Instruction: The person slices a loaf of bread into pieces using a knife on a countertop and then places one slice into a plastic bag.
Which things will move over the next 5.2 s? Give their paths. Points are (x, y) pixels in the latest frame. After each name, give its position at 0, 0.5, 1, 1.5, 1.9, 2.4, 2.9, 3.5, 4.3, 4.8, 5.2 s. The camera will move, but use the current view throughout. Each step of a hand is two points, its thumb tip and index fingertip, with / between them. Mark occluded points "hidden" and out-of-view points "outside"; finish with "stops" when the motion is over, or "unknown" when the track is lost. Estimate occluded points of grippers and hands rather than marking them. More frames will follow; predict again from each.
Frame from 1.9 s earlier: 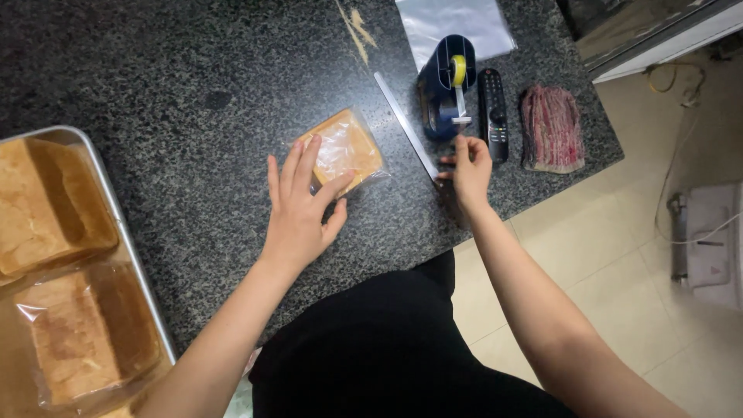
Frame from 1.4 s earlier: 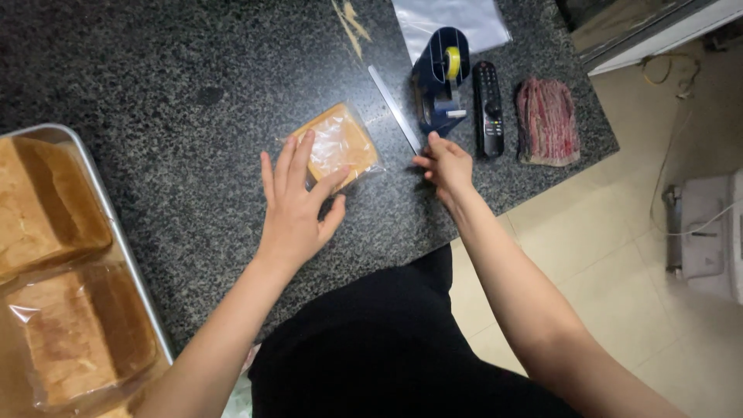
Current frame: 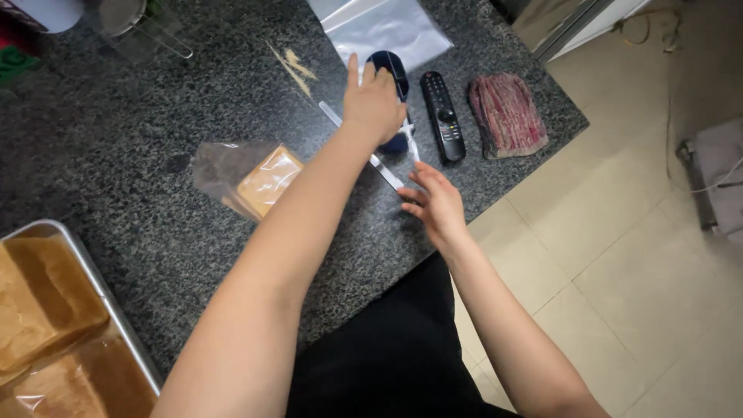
bread loaf in clear plastic bag: (265, 186) (265, 186) (265, 186) (265, 186) (265, 186) (270, 211) (273, 208) (265, 209) (272, 211) stops
strip of clear adhesive tape: (412, 146) (404, 146) (403, 150) hidden hidden hidden hidden (157, 108) (184, 111) (206, 114) (211, 137)
left hand: (399, 107)/(385, 76) (409, 132)/(375, 68) (403, 138)/(375, 69) (398, 138)/(369, 74) (394, 202)/(372, 163) (283, 266)/(223, 238) (310, 267)/(278, 225) (301, 263)/(290, 225) (294, 262)/(289, 220) stops
right hand: (423, 173)/(417, 164) (410, 159)/(405, 158) (408, 159)/(402, 161) (384, 192)/(380, 192) (386, 201)/(409, 168) (280, 254)/(279, 186) (288, 228)/(321, 158) (238, 229)/(177, 111) (250, 199)/(200, 113) (263, 197)/(218, 114) (265, 187)/(224, 132)

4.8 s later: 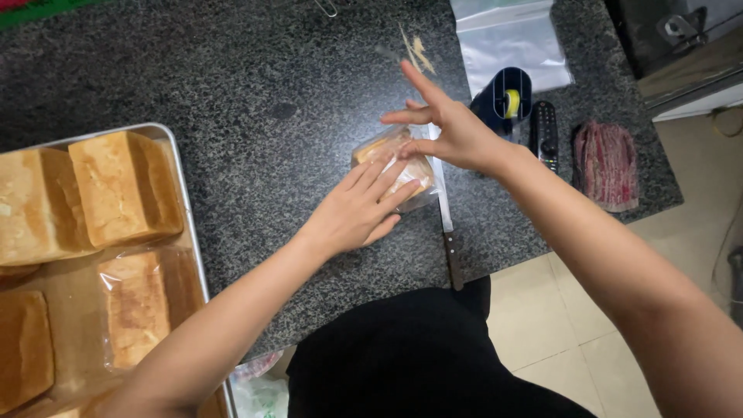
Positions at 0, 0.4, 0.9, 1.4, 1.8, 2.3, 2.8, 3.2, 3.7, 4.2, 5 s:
strip of clear adhesive tape: (390, 55) (380, 77) (387, 98) (394, 85) (408, 119) (424, 156) (438, 188) (425, 188) (422, 190) hidden hidden
left hand: (396, 218)/(417, 179) (395, 218)/(412, 176) (394, 218)/(402, 178) (394, 218)/(403, 177) (392, 214)/(400, 183) (394, 215)/(396, 168) (393, 220)/(404, 185) (392, 220)/(403, 184) (395, 218)/(404, 176) (398, 218)/(398, 171) (397, 216)/(394, 166)
right hand: (400, 151)/(404, 58) (404, 142)/(394, 77) (411, 162)/(406, 95) (401, 160)/(413, 85) (412, 184)/(424, 126) (423, 201)/(435, 149) (452, 188)/(452, 171) (426, 192)/(422, 182) (421, 197)/(442, 176) (421, 198)/(444, 182) (414, 195)/(442, 188)

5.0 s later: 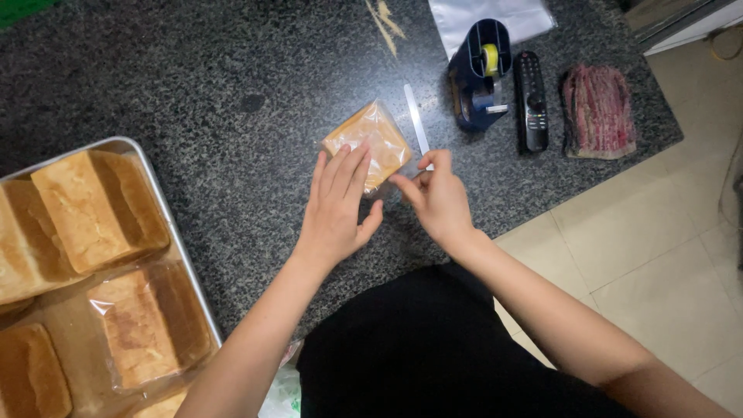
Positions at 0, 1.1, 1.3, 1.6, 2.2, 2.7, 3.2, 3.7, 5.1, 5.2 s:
bread loaf in clear plastic bag: (367, 146) (384, 138) (386, 144) (392, 162) (375, 179) (359, 186) stops
left hand: (379, 205)/(367, 154) (405, 173)/(384, 85) (407, 172)/(381, 69) (410, 202)/(317, 110) (371, 224)/(328, 165) (307, 219)/(279, 191) (292, 213)/(296, 201) (286, 217)/(291, 207) (288, 202)/(306, 200) (288, 200)/(304, 196)
right hand: (396, 178)/(425, 167) (427, 180)/(416, 180) (413, 181)/(368, 200) (437, 159)/(388, 158) (404, 182)/(409, 155) (434, 149)/(423, 137) (423, 164)/(417, 153) (428, 161)/(423, 158) (422, 155)/(418, 166) (423, 156)/(419, 167)

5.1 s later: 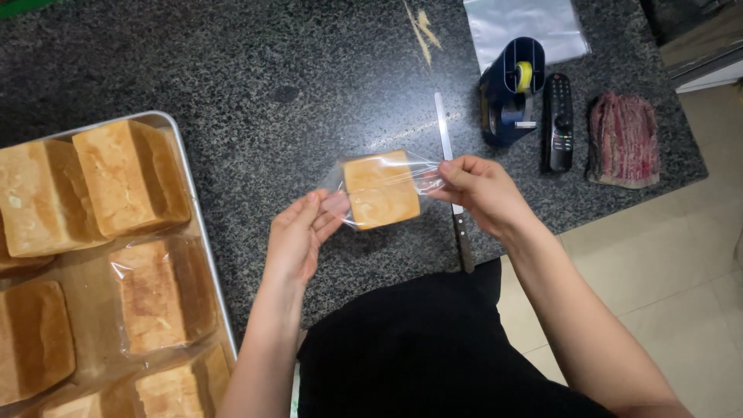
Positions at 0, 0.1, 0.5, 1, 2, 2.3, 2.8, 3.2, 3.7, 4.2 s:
bread loaf in clear plastic bag: (381, 190) (381, 190) (380, 176) (372, 166) (372, 161) (374, 173) (373, 172) (374, 175) (369, 187) (368, 195)
left hand: (312, 194)/(328, 193) (312, 192)/(327, 190) (304, 167)/(321, 164) (316, 123)/(329, 123) (377, 205)/(388, 175) (377, 225)/(383, 194) (392, 229)/(391, 215) (392, 225)/(394, 203) (381, 238)/(385, 217) (382, 243)/(383, 219)
right hand: (447, 163)/(441, 174) (448, 164)/(443, 175) (452, 167)/(448, 174) (434, 192)/(430, 198) (418, 195)/(385, 178) (413, 216)/(387, 190) (401, 220)/(381, 185) (374, 115)/(372, 94) (365, 133)/(367, 149) (365, 134)/(359, 136)

